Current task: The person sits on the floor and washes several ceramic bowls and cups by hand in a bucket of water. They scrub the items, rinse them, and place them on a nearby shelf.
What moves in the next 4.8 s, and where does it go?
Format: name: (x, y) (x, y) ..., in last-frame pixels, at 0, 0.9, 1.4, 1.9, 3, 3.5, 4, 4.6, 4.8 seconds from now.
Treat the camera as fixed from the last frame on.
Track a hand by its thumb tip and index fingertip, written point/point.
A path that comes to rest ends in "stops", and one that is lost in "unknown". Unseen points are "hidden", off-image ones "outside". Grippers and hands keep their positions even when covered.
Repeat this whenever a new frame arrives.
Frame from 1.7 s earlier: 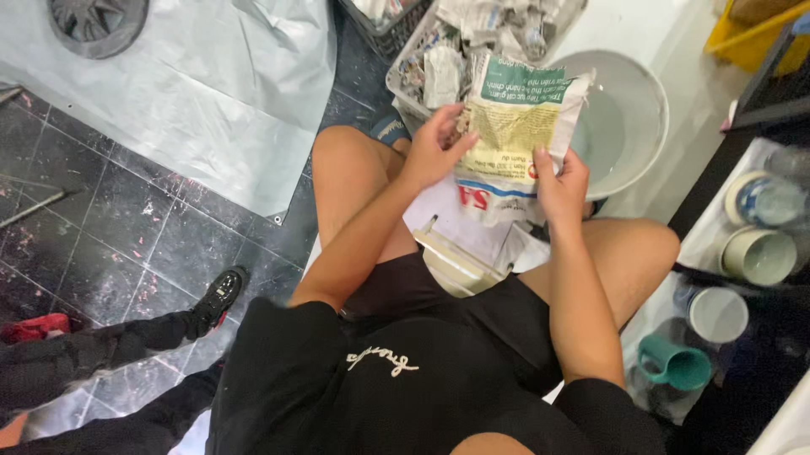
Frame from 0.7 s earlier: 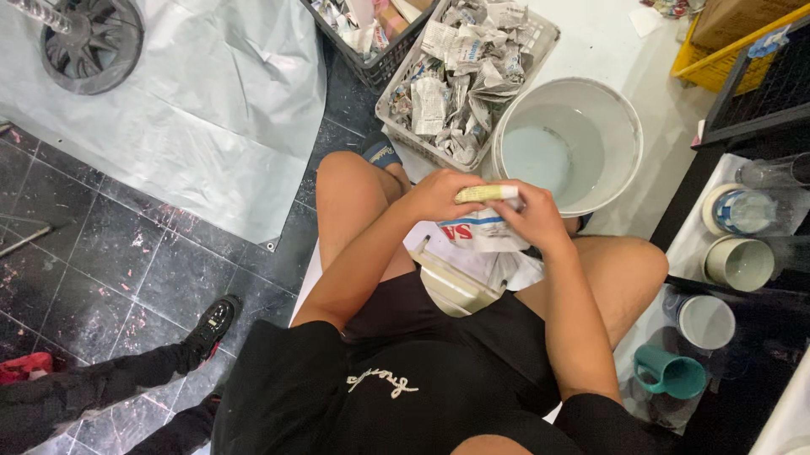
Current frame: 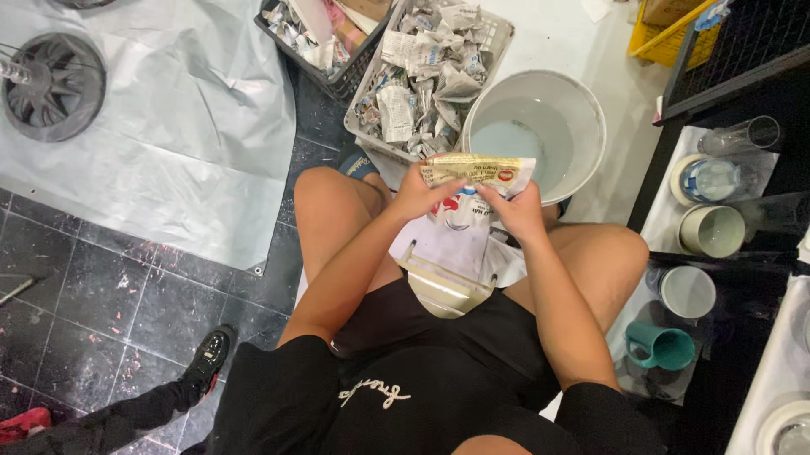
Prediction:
yellow printed newspaper sheet: (477, 179) (476, 164) (485, 172) (470, 190) (456, 192) (441, 177) (450, 176) stops
left hand: (458, 184)/(460, 164) (447, 173)/(447, 161) (448, 181)/(451, 156) (436, 175)/(440, 165) (445, 171)/(446, 138) (444, 196)/(446, 162) (445, 186)/(440, 165) (454, 187)/(446, 157) (453, 183)/(447, 161)
right hand: (480, 190)/(484, 175) (493, 183)/(497, 165) (502, 185)/(511, 165) (496, 191)/(498, 182) (470, 201)/(475, 185) (451, 190)/(459, 163) (466, 176)/(469, 154) (472, 176)/(471, 167) (470, 178)/(469, 165)

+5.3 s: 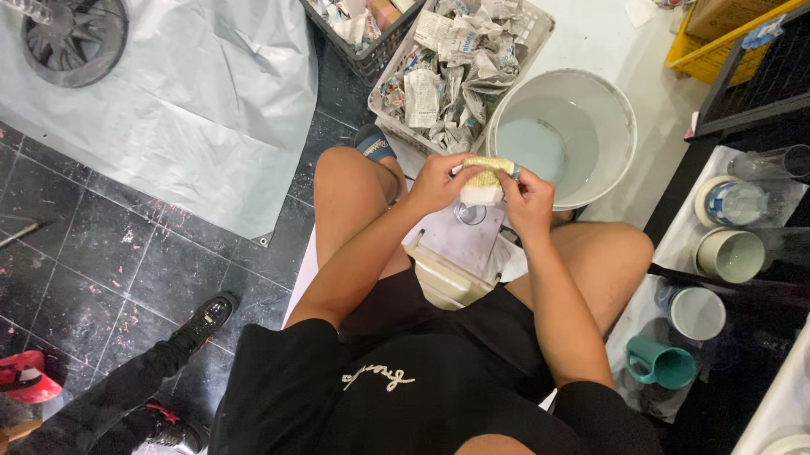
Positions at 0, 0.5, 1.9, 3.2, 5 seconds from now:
yellow printed newspaper sheet: (485, 177) (483, 169) (475, 115) hidden hidden
left hand: (480, 170)/(485, 160) (482, 177)/(486, 164) (479, 219)/(488, 193) (472, 299)/(471, 300) (494, 272)/(500, 265)
right hand: (502, 173)/(502, 165) (504, 162)/(502, 156) (470, 142)/(465, 130) (551, 228)/(547, 217) outside

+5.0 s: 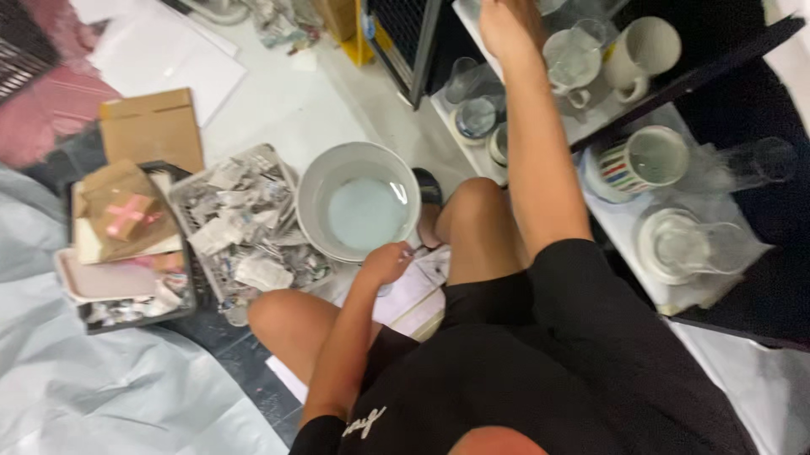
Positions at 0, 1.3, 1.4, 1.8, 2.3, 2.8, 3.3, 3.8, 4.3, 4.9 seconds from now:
small white ceramic dish: hidden (284, 246) (297, 247) (327, 242) (340, 234) (346, 164) (360, 163) (366, 176) (362, 188) (360, 181)
left hand: (412, 260)/(411, 252) (293, 252)/(310, 254) (295, 256)/(307, 260) (318, 251)/(323, 262) (331, 240)/(332, 251) (331, 238)/(330, 228) (307, 232)/(298, 209) (297, 168)/(273, 134) (358, 199)/(355, 185) (351, 189)/(336, 180)
right hand: outside (319, 256)/(302, 253) (316, 249)/(298, 236) (329, 240)/(328, 233) (345, 233)/(347, 227) (352, 162)/(352, 169) (365, 168)/(367, 164) (377, 174)/(381, 173) (379, 192)/(383, 186) (369, 171)/(366, 171)

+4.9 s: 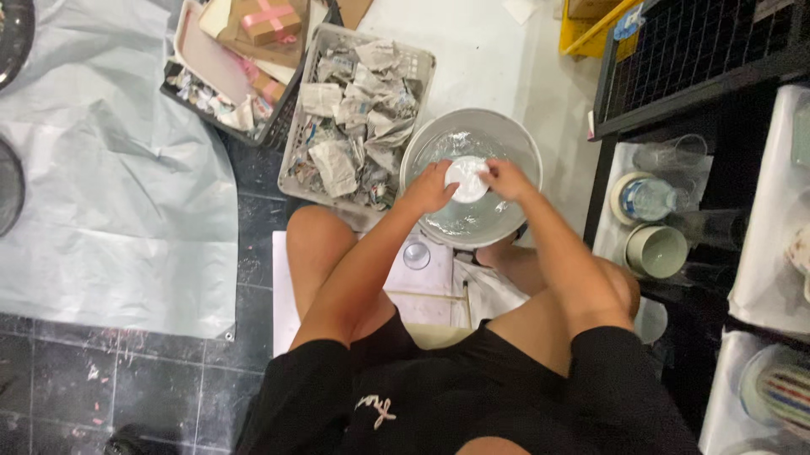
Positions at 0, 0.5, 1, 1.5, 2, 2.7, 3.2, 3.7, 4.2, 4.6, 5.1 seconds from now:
small white ceramic dish: (467, 179) (464, 169) (466, 168) (464, 160) (458, 177) (448, 190) (449, 188) (458, 196) (459, 198) (451, 198) (444, 198)
left hand: (458, 185)/(452, 164) (457, 175)/(447, 159) (455, 169)/(442, 144) (451, 164)/(444, 143) (444, 182)/(443, 173) (431, 193)/(431, 181) (434, 188)/(432, 183) (449, 193)/(449, 184) (443, 202)/(436, 193) (443, 214)/(444, 209) (431, 218)/(432, 209)
right hand: (480, 175)/(476, 170) (470, 180)/(475, 162) (474, 169)/(471, 164) (479, 161)/(479, 154) (495, 188)/(485, 166) (472, 186)/(465, 171) (483, 176)/(476, 163) (463, 198)/(460, 179) (455, 199)/(454, 185) (445, 206)/(438, 195) (444, 197)/(446, 188)

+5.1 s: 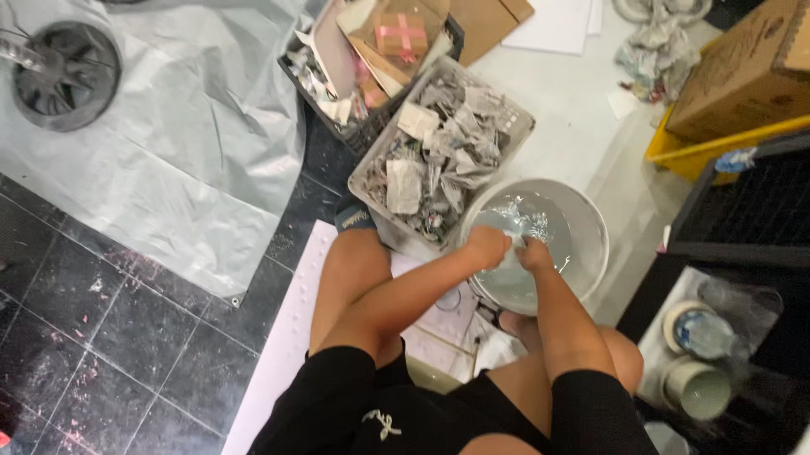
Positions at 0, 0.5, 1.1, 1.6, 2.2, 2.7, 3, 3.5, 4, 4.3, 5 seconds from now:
small white ceramic dish: (513, 243) (509, 262) (525, 257) (528, 259) (537, 254) (531, 251) (530, 260) (534, 245) (517, 237) (502, 247) (524, 251)
left hand: (496, 257)/(499, 250) (501, 247)/(505, 242) (515, 251)/(512, 239) (519, 248)/(517, 241) (531, 247)/(533, 234) (525, 247)/(527, 233) (520, 254)/(526, 236) (494, 265)/(488, 257) (494, 264)/(495, 256) (495, 255)/(497, 252) (514, 240)/(511, 227)
right hand: (512, 242)/(515, 235) (512, 254)/(508, 247) (536, 260)/(531, 256) (536, 259)/(536, 252) (548, 244)/(543, 240) (546, 240)/(537, 243) (535, 256)/(534, 249) (548, 251)/(538, 235) (531, 236)/(534, 230) (512, 251)/(509, 244) (536, 255)/(534, 246)

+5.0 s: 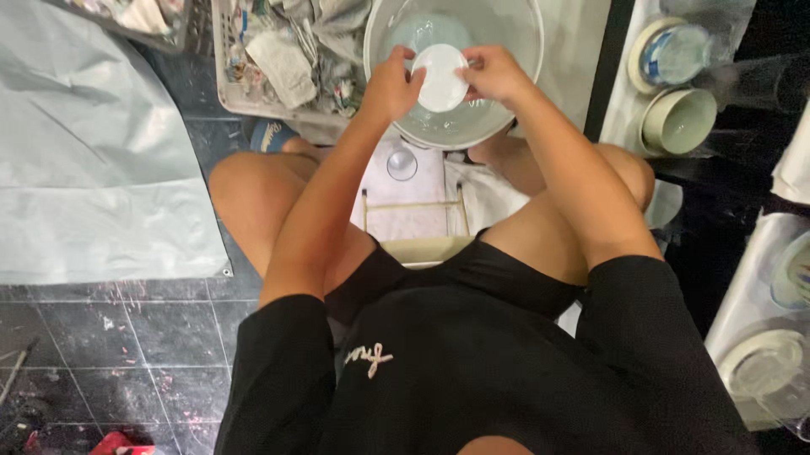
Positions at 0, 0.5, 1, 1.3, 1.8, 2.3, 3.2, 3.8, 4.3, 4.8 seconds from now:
left hand: (420, 69)/(411, 56) (437, 91)/(427, 57) (437, 94)/(426, 65) (429, 82)/(428, 60) (420, 104)/(425, 66) (428, 117)/(424, 101) (421, 99)/(423, 84) (415, 114)/(417, 99) (426, 91)/(411, 65) (432, 81)/(429, 69)
right hand: (457, 75)/(452, 65) (461, 76)/(461, 70) (453, 84)/(452, 71) (453, 74)/(450, 74) (471, 68)/(459, 54) (457, 77)/(458, 64) (445, 87)/(443, 77) (443, 85)/(444, 72) (453, 89)/(456, 74) (452, 78)/(453, 69)

